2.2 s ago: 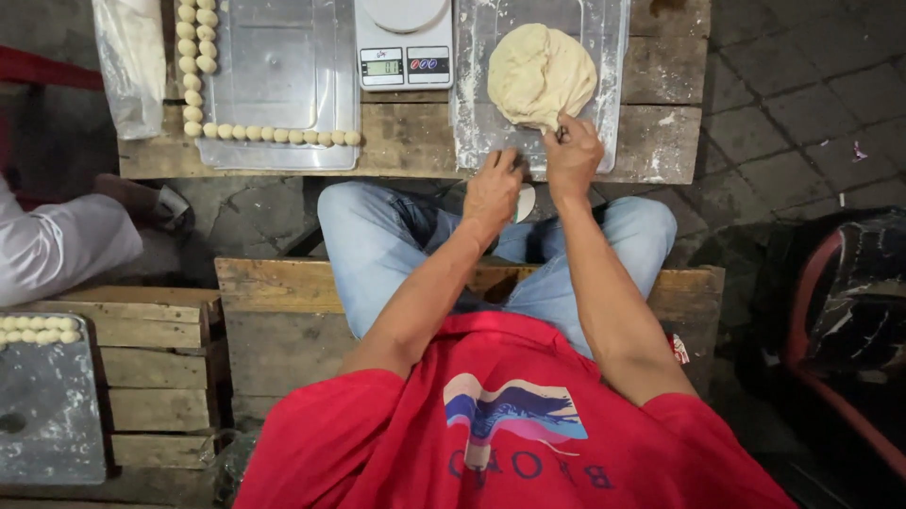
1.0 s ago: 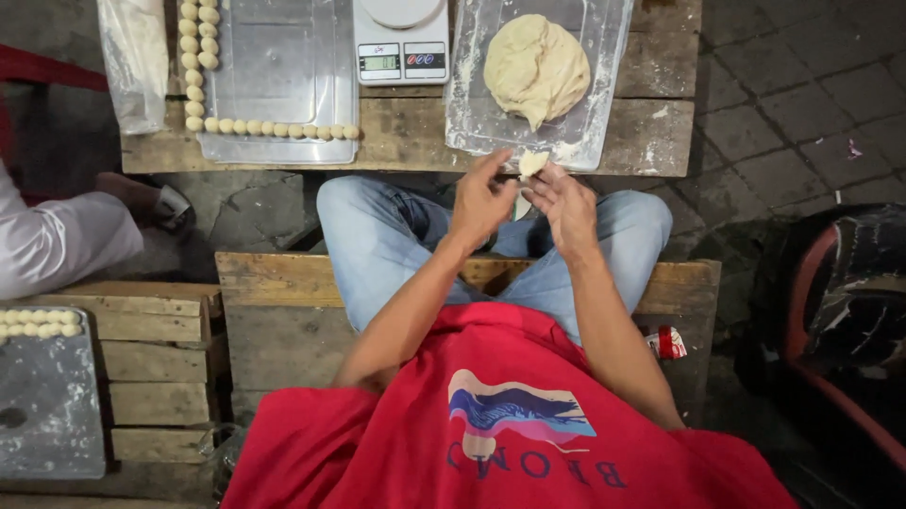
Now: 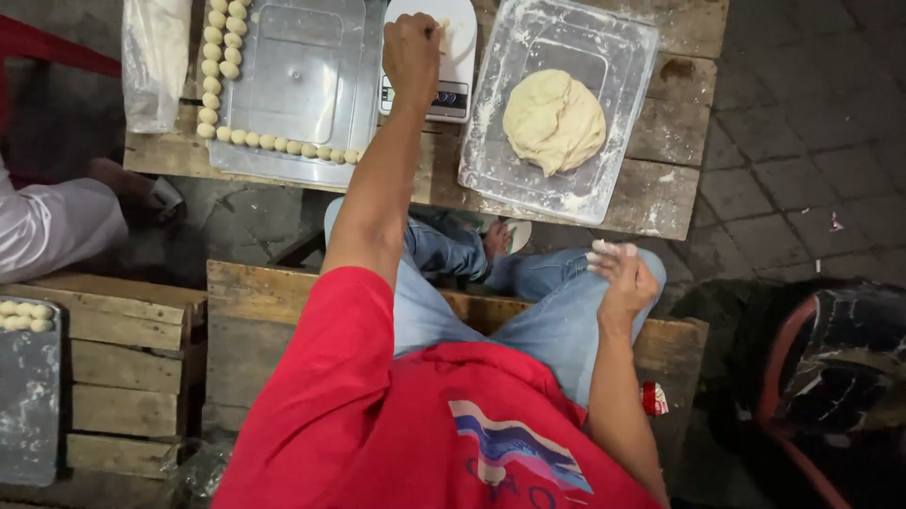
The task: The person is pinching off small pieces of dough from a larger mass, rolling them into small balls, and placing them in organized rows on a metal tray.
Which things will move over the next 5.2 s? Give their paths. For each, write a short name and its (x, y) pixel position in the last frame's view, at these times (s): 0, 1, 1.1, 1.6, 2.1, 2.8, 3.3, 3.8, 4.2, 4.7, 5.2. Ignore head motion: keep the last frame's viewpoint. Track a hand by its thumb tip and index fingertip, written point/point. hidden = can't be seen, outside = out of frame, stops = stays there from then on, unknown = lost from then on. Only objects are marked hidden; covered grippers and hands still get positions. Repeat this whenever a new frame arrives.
small dough piece: (443, 37) (441, 37) (441, 37) (441, 37) (441, 37) (441, 37) (441, 37) (441, 37) (441, 37) (437, 14) (541, 162)
left hand: (435, 33)/(434, 32) (489, 254)/(485, 255) (486, 252)/(483, 254) (485, 291)/(480, 299) (329, 312)/(315, 304) (323, 305)/(311, 294) (319, 323)/(320, 314) (346, 235)/(336, 217) (409, 63)/(421, 26) (427, 12)/(428, 5) (519, 151)/(524, 155)
right hand: (632, 250)/(612, 247) (629, 253)/(615, 256) (630, 254)/(616, 257) (639, 284)/(621, 284) (666, 327)/(641, 321) (787, 417)/(736, 389) (724, 295)/(680, 282) (668, 248)/(632, 240) (627, 205)/(608, 196) (590, 187)/(578, 180) (551, 171)/(550, 166)

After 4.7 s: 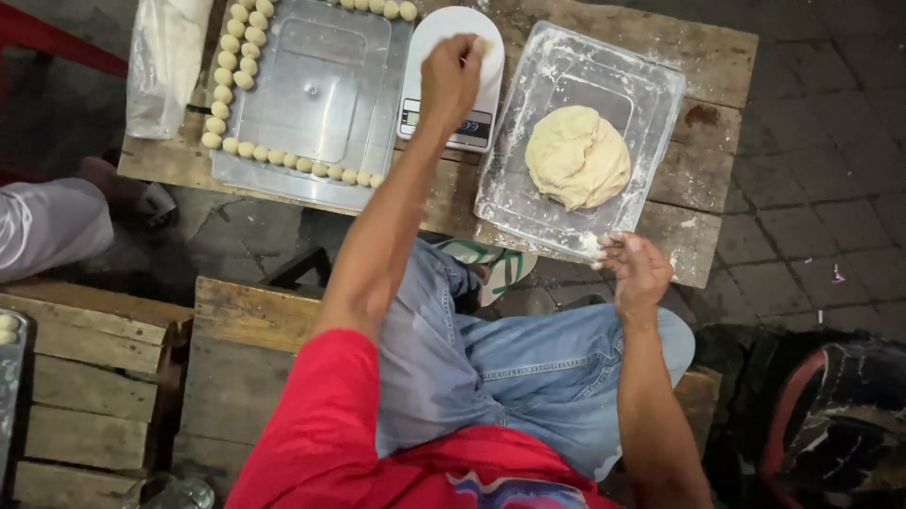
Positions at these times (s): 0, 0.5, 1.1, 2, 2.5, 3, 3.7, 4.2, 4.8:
small dough piece: (480, 47) (579, 209) (596, 217) (594, 222) (606, 228) (542, 255) hidden hidden hidden
large dough mass: (578, 156) (591, 149) (597, 154) (593, 172) stops
left hand: (478, 49)/(478, 41) (569, 205)/(572, 209) (577, 218)/(583, 233) (595, 244)/(599, 214) (599, 246)/(614, 219) (544, 229)/(562, 215) (478, 262)/(543, 230) (518, 314)/(526, 311) (503, 243)/(536, 244)
right hand: (635, 244)/(621, 234) (595, 224)/(593, 218) (601, 225)/(605, 217) (607, 227)/(596, 236) (615, 243)/(618, 233) (537, 289)/(553, 267) (480, 368)/(488, 293) (494, 305)/(503, 232) (505, 252)/(536, 197)

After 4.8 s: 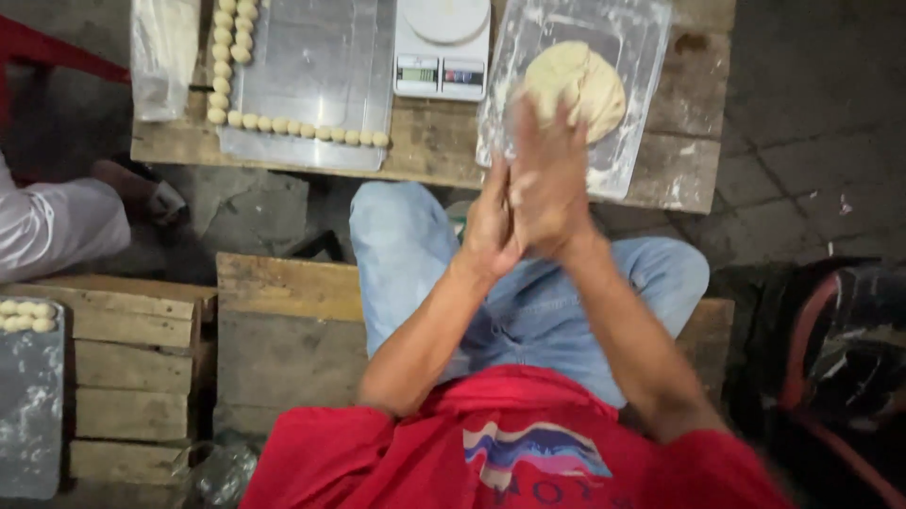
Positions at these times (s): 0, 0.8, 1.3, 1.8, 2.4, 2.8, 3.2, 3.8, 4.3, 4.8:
small dough piece: hidden (513, 177) (536, 185) (548, 192) (548, 184) (547, 186) (549, 191) (544, 185) (546, 183) (550, 190)
left hand: (496, 163)/(528, 162) (523, 180)/(527, 160) (546, 190)/(543, 168) (548, 195)/(552, 181) (547, 188)/(544, 173) (547, 193)/(545, 180) (547, 202)/(556, 187) (543, 192)/(550, 179) (547, 195)/(544, 174) (557, 223)/(542, 165)
right hand: (499, 170)/(523, 106) (571, 182)/(579, 164) (550, 190)/(559, 180) (554, 187)/(562, 184) (566, 185)/(570, 179) (556, 193)/(564, 180) (603, 140)/(608, 131) (616, 130)/(611, 105) (554, 184)/(562, 172) (563, 192)/(565, 188)

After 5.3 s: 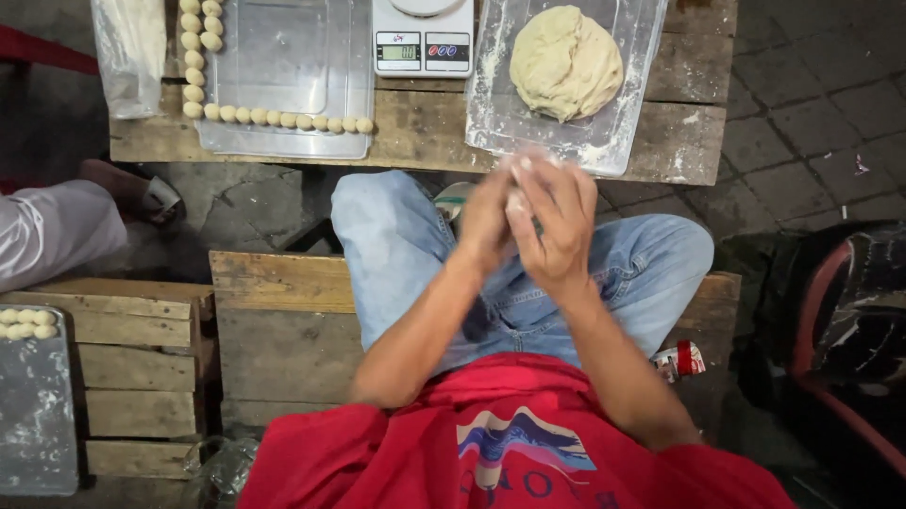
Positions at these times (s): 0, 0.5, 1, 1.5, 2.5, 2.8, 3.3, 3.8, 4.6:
small dough piece: (515, 202) (515, 194) (515, 186) (515, 177) hidden hidden hidden hidden (213, 56)
left hand: (514, 161)/(534, 160) (462, 185)/(510, 174) (500, 218)/(516, 209) (497, 149)/(536, 150) (210, 59)/(183, 28) (213, 58)/(176, 40) (218, 61)/(184, 50) (308, 53)/(284, 36) (529, 166)/(533, 164)
right hand: (510, 204)/(514, 169) (485, 233)/(494, 170) (473, 207)/(467, 132) (596, 167)/(575, 82) (622, 178)/(629, 158) (624, 176)/(629, 157) (622, 175)/(625, 157) (626, 171)/(628, 160) (579, 108)/(583, 87)

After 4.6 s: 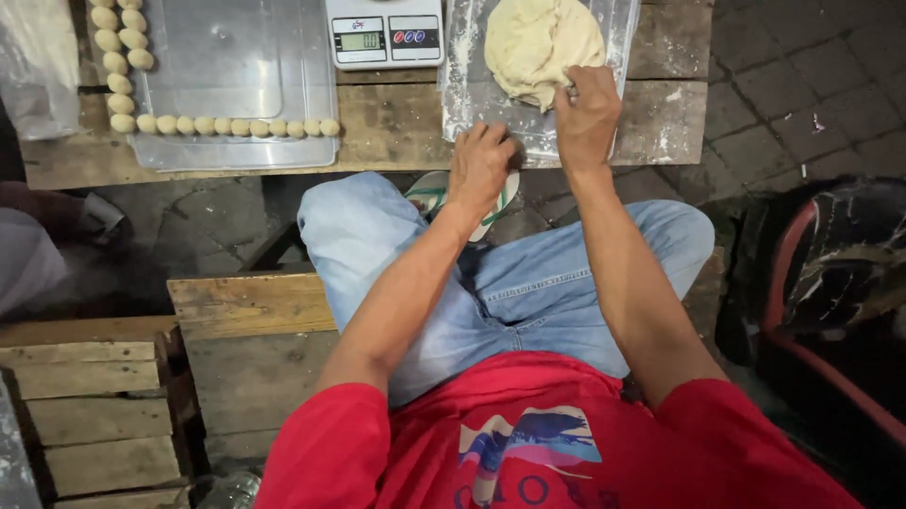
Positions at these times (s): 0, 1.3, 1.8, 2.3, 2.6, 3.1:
small dough piece: hidden (549, 131) (527, 135) (505, 99) outside hidden
left hand: (512, 157)/(515, 155) (519, 156)/(519, 133) (530, 139)/(525, 129) (506, 108)/(494, 99) outside outside
right hand: (562, 92)/(566, 70) (574, 132)/(565, 129) (586, 135)/(561, 132) (587, 169)/(591, 157) (592, 164)/(594, 149) (585, 166)/(582, 156)

